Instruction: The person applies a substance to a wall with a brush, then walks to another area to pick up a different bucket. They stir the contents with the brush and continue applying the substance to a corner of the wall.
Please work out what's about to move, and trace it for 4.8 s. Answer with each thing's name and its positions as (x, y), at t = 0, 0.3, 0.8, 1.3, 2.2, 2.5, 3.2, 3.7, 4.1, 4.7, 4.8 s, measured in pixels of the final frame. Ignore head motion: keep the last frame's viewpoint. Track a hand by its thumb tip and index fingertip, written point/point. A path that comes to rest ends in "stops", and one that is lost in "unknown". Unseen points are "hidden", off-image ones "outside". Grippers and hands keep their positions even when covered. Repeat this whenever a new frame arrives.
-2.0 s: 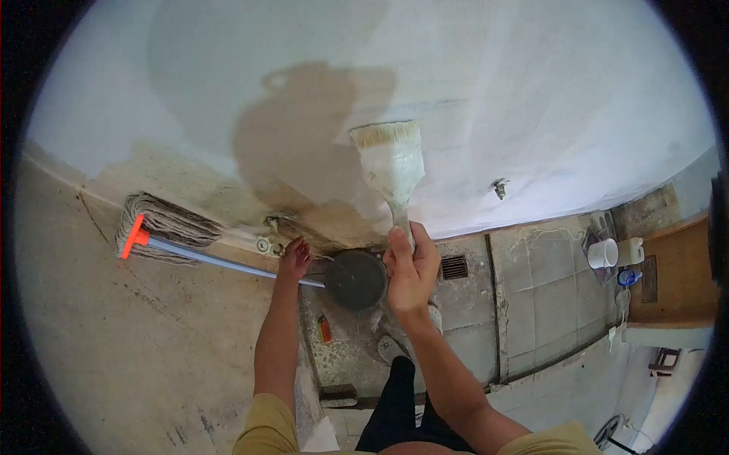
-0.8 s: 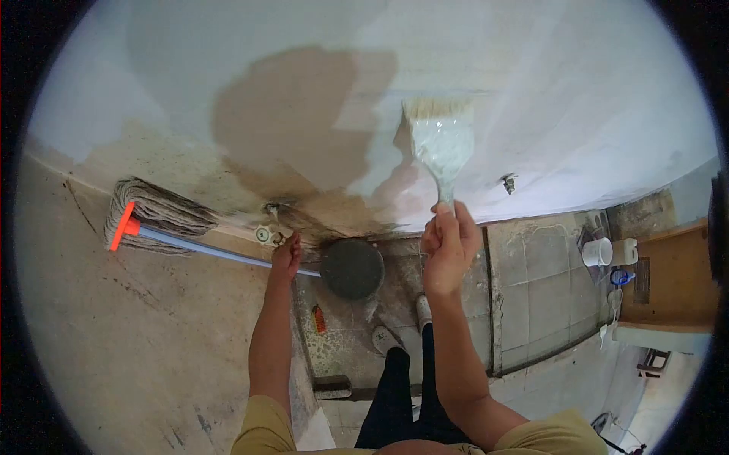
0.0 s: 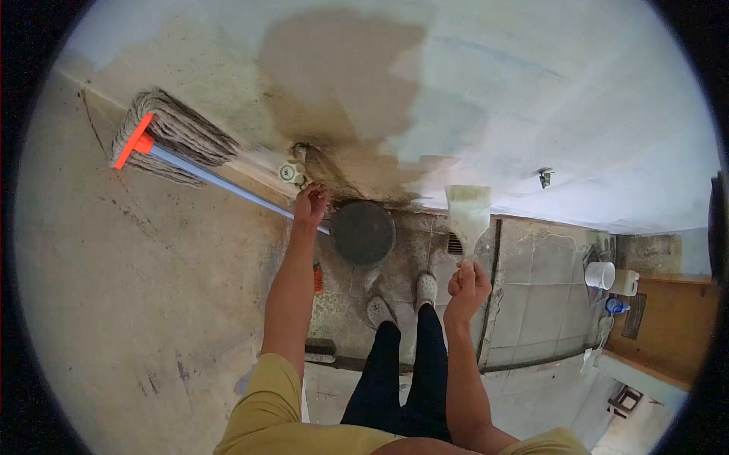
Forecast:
wide white paintbrush: (468, 216) (486, 191) (349, 199) (229, 228) (274, 221) (287, 211) (266, 244) (300, 211) (295, 213) (276, 279) (272, 283)
left hand: (309, 176)/(312, 180) (299, 173)/(304, 177) (344, 237)/(368, 220) (248, 215)/(263, 214) (295, 197)/(301, 188) (314, 191)/(318, 188) (290, 227)/(297, 230) (318, 189)/(318, 192) (308, 188)/(310, 191) (298, 272)/(309, 279) (294, 282)/(302, 293)
right hand: (468, 259)/(460, 265) (481, 239)/(471, 247) (373, 240)/(367, 237) (299, 228)/(292, 222) (310, 213)/(307, 200) (334, 189)/(327, 181) (299, 191)/(298, 193) (321, 183)/(320, 181) (323, 183)/(323, 180) (292, 186)/(298, 186) (303, 200)/(306, 184)

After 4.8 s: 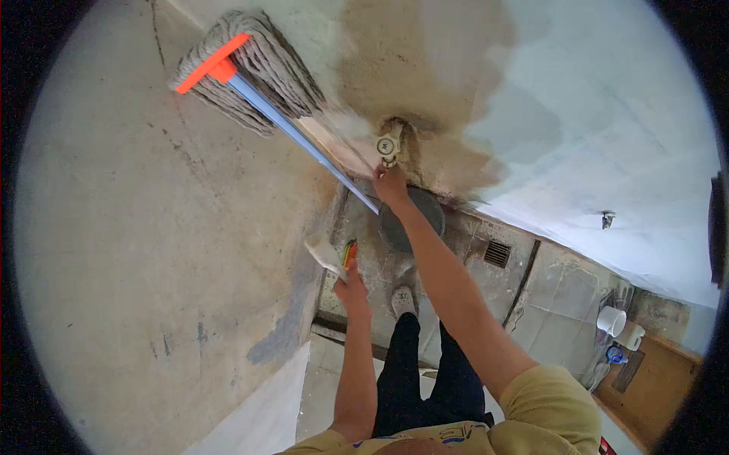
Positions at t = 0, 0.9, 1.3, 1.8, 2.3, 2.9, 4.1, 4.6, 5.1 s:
wide white paintbrush: (326, 256) (312, 290) (308, 296) (432, 286) (511, 359) (640, 164) (610, 170) (610, 172) (599, 165)
left hand: (350, 260)/(356, 273) (324, 315)/(320, 323) (315, 320)/(305, 331) (429, 317)/(408, 307) (495, 388)/(484, 385) (631, 200)/(614, 180) (611, 209)/(583, 200) (607, 218)/(582, 214) (596, 207)/(578, 205)
right hand: (375, 176)/(381, 160) (470, 189)/(471, 187) (524, 424)/(527, 424) (486, 413)/(488, 406) (527, 417)/(527, 415) unknown

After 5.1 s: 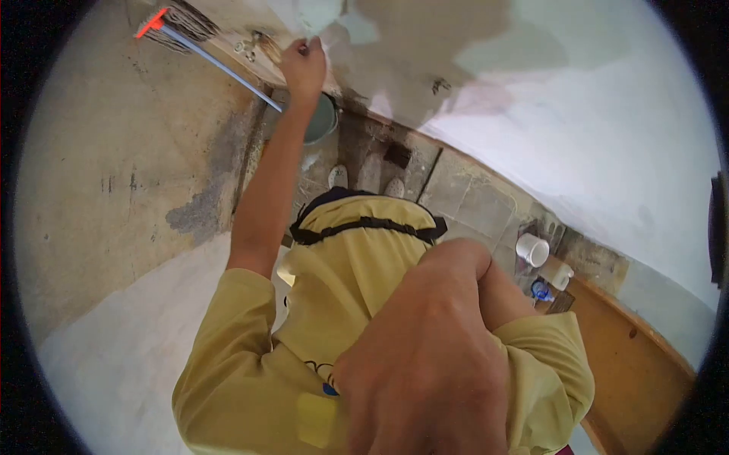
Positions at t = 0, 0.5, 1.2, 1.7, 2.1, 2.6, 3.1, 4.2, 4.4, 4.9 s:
wide white paintbrush: (318, 15) outside (350, 23) (325, 18) (324, 7) (311, 8) outside (330, 23) (322, 3) (335, 8)
left hand: (316, 38)/(316, 44) (324, 27)/(322, 31) (343, 47)/(338, 43) (324, 40)/(322, 36) (317, 31)/(312, 24) (302, 34)/(298, 33) (303, 26)/(295, 25) (320, 40)/(322, 55) (312, 24)/(316, 43) (323, 24)/(326, 45)

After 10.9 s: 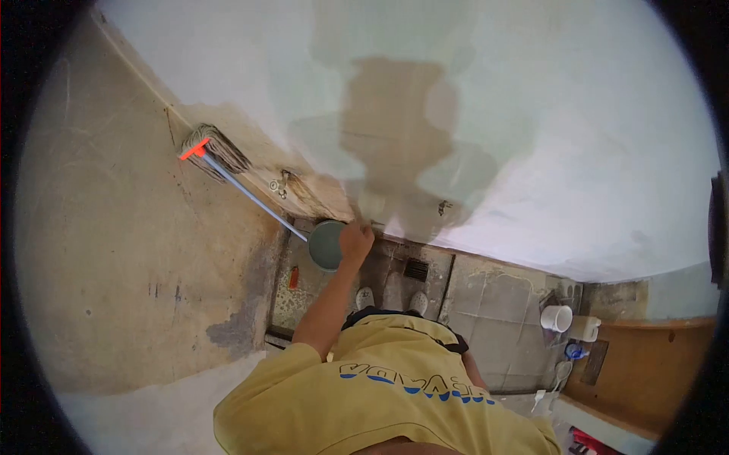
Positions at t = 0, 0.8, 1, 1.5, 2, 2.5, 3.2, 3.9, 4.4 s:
wide white paintbrush: (368, 209) (358, 261) (376, 256) (445, 234) (461, 258) (538, 269) (507, 326) (584, 293) (566, 331)
left hand: (368, 220)/(363, 217) (357, 274)/(351, 270) (370, 272)/(363, 266) (443, 249)/(438, 249) (461, 275)/(453, 273) (539, 271)/(528, 262) (508, 335)/(496, 331) (584, 302)/(576, 300) (568, 336)/(559, 333)

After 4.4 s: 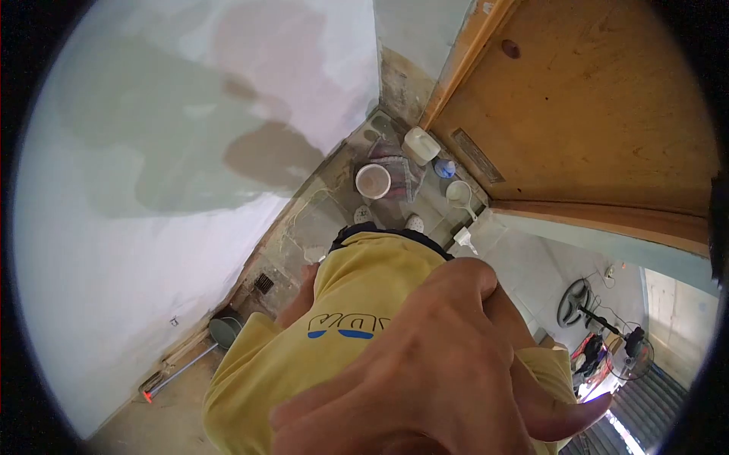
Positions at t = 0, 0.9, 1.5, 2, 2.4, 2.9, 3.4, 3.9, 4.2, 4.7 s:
wide white paintbrush: (314, 254) (317, 214) (352, 226) (360, 200) (371, 179) (374, 178) (373, 177) (378, 178) (379, 182) (374, 171)
left hand: (318, 258)/(312, 263) (324, 226)/(311, 227) (347, 253)/(339, 250) (354, 211)/(348, 217) (371, 184)/(370, 185) (371, 184)/(370, 185) (371, 183)/(369, 183) (375, 186)/(374, 183) (375, 189)/(374, 188) (362, 174)/(360, 176)
right hand: (604, 386)/outside (438, 241)/(443, 238) (415, 270)/(413, 274) (410, 238)/(409, 234) (393, 175)/(395, 175) (397, 176)/(388, 187) (393, 174)/(388, 187) (394, 175)/(388, 186) (393, 175)/(387, 186) (397, 177)/(397, 185)

